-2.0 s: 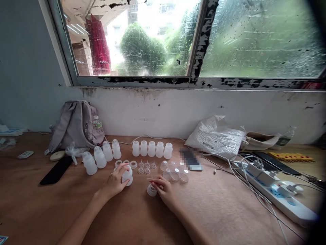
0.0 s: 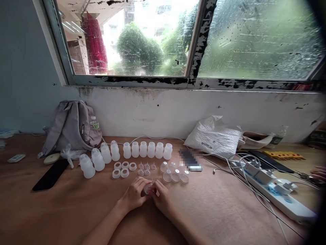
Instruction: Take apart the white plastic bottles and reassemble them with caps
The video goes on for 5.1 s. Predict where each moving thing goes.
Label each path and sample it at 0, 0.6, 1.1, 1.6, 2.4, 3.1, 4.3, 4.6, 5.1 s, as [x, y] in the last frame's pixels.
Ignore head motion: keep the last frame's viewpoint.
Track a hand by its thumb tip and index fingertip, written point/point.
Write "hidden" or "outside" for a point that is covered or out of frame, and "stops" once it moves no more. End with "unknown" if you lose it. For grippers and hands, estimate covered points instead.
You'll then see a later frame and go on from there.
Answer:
white plastic bottle: [115, 153] [115, 153] [115, 153] [115, 153] [115, 153] [117, 156] [157, 194] [156, 197] [159, 225]
white screw ring: [148, 189] [134, 175] stops
clear silicone nipple: [150, 187] [154, 180] [154, 173] stops
clear bottle cap: [114, 144] [114, 144] [114, 144] [114, 144] [114, 144] [116, 146] [159, 170] [160, 169] [181, 157]
white screw ring: [114, 148] [114, 148] [114, 148] [114, 148] [114, 148] hidden [157, 175] [158, 174] [165, 194]
left hand: [151, 194]/[154, 183] [136, 177]/[135, 170] [135, 175]/[133, 165] [134, 174]/[135, 168] [134, 175]/[134, 165] [119, 151]/[117, 143] [162, 189]/[159, 185] [157, 188]/[160, 189] [160, 208]/[168, 212]
right hand: [151, 190]/[151, 193] [154, 180]/[154, 178] [155, 174]/[153, 172] [156, 174]/[155, 171] [156, 175]/[154, 171] [157, 174]/[155, 173] [159, 166]/[155, 168] [161, 163]/[157, 167] [186, 149]/[179, 151]

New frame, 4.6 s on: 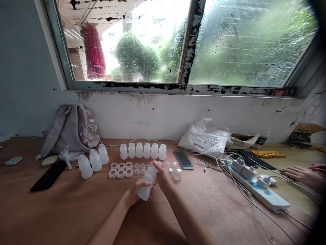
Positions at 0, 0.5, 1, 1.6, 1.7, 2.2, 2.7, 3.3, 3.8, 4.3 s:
white plastic bottle: [147, 186] [149, 208] [140, 182] [139, 180] [144, 183] [142, 194] [143, 192] [140, 177] [134, 177] [115, 153]
clear bottle cap: [153, 167] [172, 155] [187, 182] [182, 183] stops
white screw ring: [152, 171] [157, 189] [141, 168] [140, 168] [146, 171] [147, 175] [150, 175] [155, 167] [151, 173] [144, 184]
clear silicone nipple: hidden [160, 182] [142, 162] [140, 162] [146, 166] [148, 169] [152, 170] [157, 164] [154, 171] [145, 179]
left hand: [151, 183]/[153, 185] [153, 200]/[159, 204] [146, 177]/[145, 180] [146, 178]/[143, 179] [150, 183]/[148, 180] [140, 184]/[149, 190] [143, 180]/[153, 187] [143, 176]/[141, 168] [135, 178]/[134, 170] [116, 153]/[115, 149]
right hand: [154, 161]/[151, 165] [177, 148]/[170, 150] [181, 181]/[185, 177] [166, 174]/[171, 164] [154, 173]/[157, 161] [149, 172]/[142, 166] [153, 165]/[153, 170] [161, 163]/[158, 163] [156, 166]/[154, 169] [145, 176]/[144, 180]

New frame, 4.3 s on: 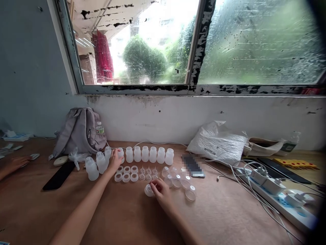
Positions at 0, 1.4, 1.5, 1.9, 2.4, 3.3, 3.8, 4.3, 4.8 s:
white plastic bottle: [108, 156] [108, 156] [108, 156] [108, 156] [108, 156] [108, 156] [108, 156] [109, 160] [123, 153]
white screw ring: [149, 191] [143, 189] [142, 189] [142, 190] [141, 192] [117, 188] [114, 186] stops
clear silicone nipple: [151, 186] [146, 188] [145, 188] [144, 189] [143, 190] [143, 187] [141, 184] stops
clear bottle cap: [107, 150] [107, 150] [107, 150] [107, 150] [107, 150] [107, 150] [107, 150] [116, 154] [127, 160]
white screw ring: [108, 153] [108, 153] [108, 153] [108, 153] [108, 153] [108, 153] [108, 153] [118, 159] [130, 166]
left hand: [122, 156]/[121, 152] [146, 198]/[147, 183] [144, 196]/[146, 184] [144, 196]/[145, 185] [142, 197]/[144, 185] [117, 191]/[116, 185] [114, 188]/[113, 180] [111, 148]/[110, 143] [123, 143]/[121, 139]
right hand: [151, 183]/[149, 187] [147, 189]/[145, 187] [146, 190]/[145, 188] [146, 191]/[144, 190] [145, 191]/[142, 191] [146, 190]/[144, 185] [144, 186]/[142, 180] [151, 196]/[146, 186] [155, 189]/[155, 181]

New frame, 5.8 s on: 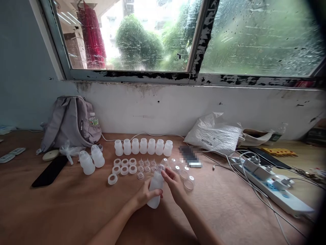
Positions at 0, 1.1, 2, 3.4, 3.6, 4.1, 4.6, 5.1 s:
white plastic bottle: [155, 191] [148, 188] [149, 198] [146, 190] [148, 193] [147, 187] [113, 150] [111, 149]
clear bottle cap: [160, 170] [178, 185] [181, 182] stops
white screw ring: [158, 176] [153, 172] [157, 181] [152, 173] [155, 176] [159, 166] [154, 177] [151, 188]
clear silicone nipple: hidden [155, 167] [159, 176] [153, 168] [158, 171] [163, 164] [156, 174] [152, 184]
left hand: [163, 191]/[161, 185] [150, 179]/[159, 181] [152, 200]/[160, 194] [147, 188]/[158, 183] [150, 192]/[161, 186] [149, 176]/[154, 176] [118, 149]/[115, 140] [112, 148]/[111, 141]
right hand: [162, 171]/[159, 165] [180, 179]/[183, 175] [151, 173]/[151, 178] [158, 171]/[156, 163] [161, 167]/[160, 169] [167, 163]/[165, 161] [158, 169]/[156, 171] [152, 182]/[152, 183]

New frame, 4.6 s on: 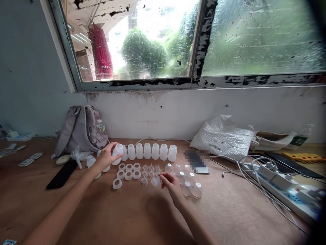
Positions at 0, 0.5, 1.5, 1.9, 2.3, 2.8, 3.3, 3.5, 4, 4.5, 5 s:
white plastic bottle: [104, 165] [104, 165] [104, 165] [104, 165] [104, 165] [104, 165] [104, 165] [104, 165] [103, 163] [111, 160] [151, 193]
white screw ring: [156, 182] [154, 194] [152, 193] [149, 190] [146, 191] [136, 188] [127, 184] stops
clear silicone nipple: [158, 180] [155, 189] [154, 189] [151, 188] [148, 189] [153, 182] [151, 181] [152, 181] [151, 181] [151, 181] hidden
clear bottle cap: [101, 154] [101, 154] [101, 154] [101, 154] [101, 154] [101, 154] [101, 154] [101, 154] [114, 160] [129, 168] [149, 178]
white screw ring with nipple: [102, 157] [102, 157] [102, 157] [102, 157] [102, 157] [102, 157] [102, 157] [102, 157] [115, 164] [130, 172] [149, 183]
left hand: [122, 154]/[119, 145] [117, 153]/[116, 146] [118, 155]/[113, 146] [151, 195]/[152, 178] [151, 196]/[151, 185] [138, 192]/[139, 182] [128, 187]/[127, 180] [128, 186]/[125, 176] [112, 160]/[106, 150] [114, 157]/[110, 150] [151, 184]/[149, 169]
right hand: [160, 175]/[159, 177] [155, 187]/[155, 189] [153, 192]/[153, 189] [153, 188]/[153, 191] [153, 189]/[150, 190] [155, 186]/[155, 182] [155, 183]/[153, 179] [156, 183]/[152, 179] [156, 182]/[153, 178] [157, 180]/[155, 177] [164, 175]/[159, 176]

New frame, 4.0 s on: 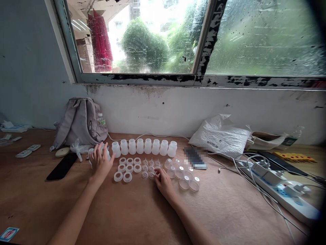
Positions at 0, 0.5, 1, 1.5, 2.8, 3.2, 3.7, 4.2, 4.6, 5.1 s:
white plastic bottle: [105, 157] [113, 154] [153, 186] [156, 187] [153, 190] [152, 186] [149, 194] [146, 195] [142, 190] [147, 192]
clear bottle cap: [116, 154] [132, 162] [151, 172] [162, 171] [172, 181] [172, 181] [172, 181] [172, 181] [172, 181] hidden
white screw ring with nipple: [117, 157] [132, 166] [152, 176] [160, 175] [153, 172] [154, 171] [156, 175] [155, 175] [151, 172] [156, 176]
left hand: [114, 153]/[108, 144] [116, 151]/[113, 144] [153, 177]/[152, 163] [163, 192]/[161, 183] [159, 185]/[159, 183] [161, 186]/[158, 184] [153, 194]/[158, 191] [146, 190]/[153, 196] [142, 185]/[148, 192] [148, 192]/[155, 195]
right hand: [156, 176]/[154, 172] [158, 174]/[156, 171] [166, 170]/[160, 170] [157, 176]/[156, 171] [189, 173]/[193, 164] [167, 172]/[168, 162] [153, 172]/[152, 175] [154, 177]/[151, 175] [157, 174]/[152, 163] [161, 166]/[161, 170]

